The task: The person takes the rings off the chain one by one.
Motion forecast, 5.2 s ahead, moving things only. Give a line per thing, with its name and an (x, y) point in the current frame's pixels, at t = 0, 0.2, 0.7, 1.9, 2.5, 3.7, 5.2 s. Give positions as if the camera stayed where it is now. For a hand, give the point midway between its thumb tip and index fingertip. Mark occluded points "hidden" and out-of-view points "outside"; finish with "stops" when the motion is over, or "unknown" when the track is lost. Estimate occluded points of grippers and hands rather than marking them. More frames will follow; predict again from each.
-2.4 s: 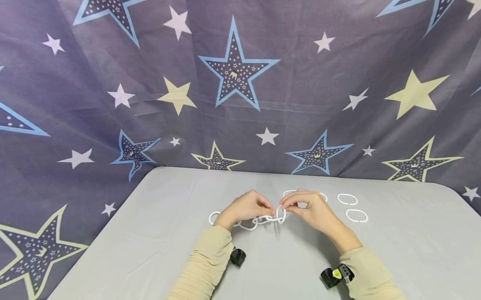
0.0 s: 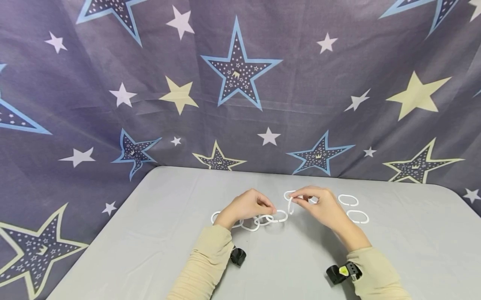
white plastic ring: (290, 205) (292, 204) (304, 204) (327, 206) (328, 212) (328, 215) hidden
right hand: (286, 198) (289, 198) (298, 197) (320, 199) (321, 204) (319, 208) (291, 207)

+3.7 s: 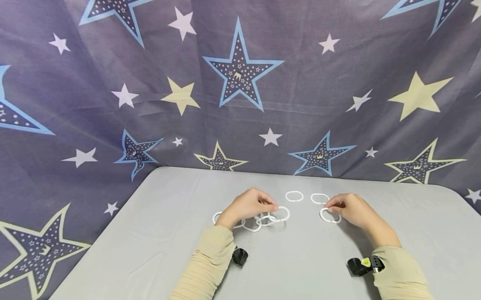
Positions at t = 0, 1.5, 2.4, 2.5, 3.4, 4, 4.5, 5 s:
white plastic ring: (280, 213) (276, 209) (274, 208) (274, 208) (275, 206) (276, 206) (274, 205) (268, 206)
left hand: (272, 207) (268, 203) (267, 201) (267, 201) (267, 200) (268, 200) (265, 199) (261, 199)
right hand: (320, 208) (293, 207) (277, 214) (274, 215) (266, 217) stops

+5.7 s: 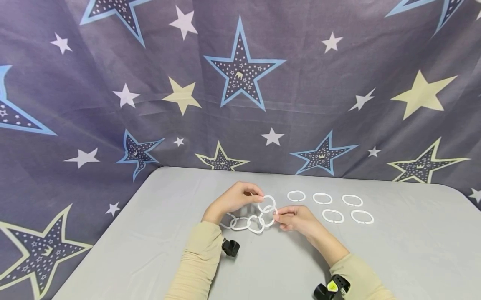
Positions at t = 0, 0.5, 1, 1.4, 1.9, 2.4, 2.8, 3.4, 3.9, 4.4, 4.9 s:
left hand: (259, 198) (256, 199) (255, 203) (253, 202) stops

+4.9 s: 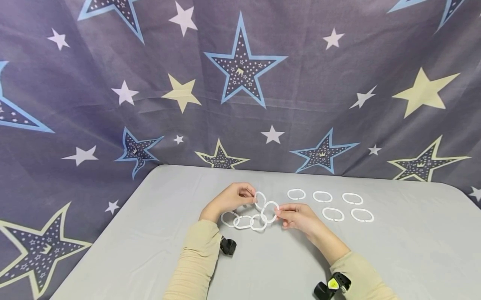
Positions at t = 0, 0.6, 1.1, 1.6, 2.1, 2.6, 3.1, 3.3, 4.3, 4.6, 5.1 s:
white plastic ring chain: (251, 220) (252, 220) (253, 220) (255, 220) (257, 221) (255, 221) (253, 220) (253, 220) (263, 220) stops
white plastic ring: (260, 201) (264, 194) (264, 193) (273, 193) stops
left hand: (251, 198) (254, 191) (255, 189) (265, 189) (269, 187) (265, 187) (258, 183) (252, 184) (258, 224) (259, 228) (258, 232)

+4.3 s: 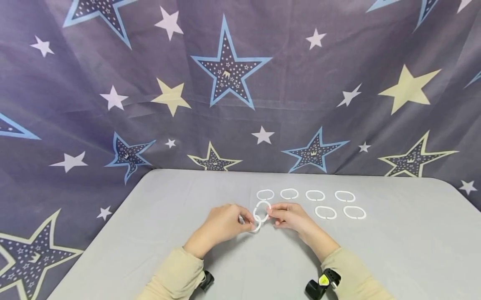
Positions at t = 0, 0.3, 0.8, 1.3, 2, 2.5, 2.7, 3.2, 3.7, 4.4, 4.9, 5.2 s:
white plastic ring chain: (255, 221) (255, 221) (254, 222) (254, 222) (249, 218) (241, 219) (241, 218) (240, 218) stops
white plastic ring: (262, 211) (262, 211) (262, 212) (262, 212) (258, 215) (255, 217) (254, 218) (254, 219) (255, 219) (261, 213) (275, 205) (284, 203)
left hand: (250, 225) (251, 229) (249, 233) (248, 229) (242, 218) (237, 212) stops
right hand: (262, 210) (262, 211) (262, 210) (262, 211) (258, 212) (255, 214) (254, 215) (253, 216) (254, 216) (261, 210) (274, 199) (280, 196)

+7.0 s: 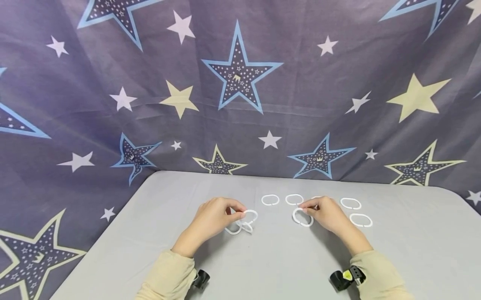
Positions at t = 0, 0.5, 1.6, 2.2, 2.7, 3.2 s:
right hand: (296, 209) (298, 213) (293, 207) (292, 207) (277, 210) (263, 213)

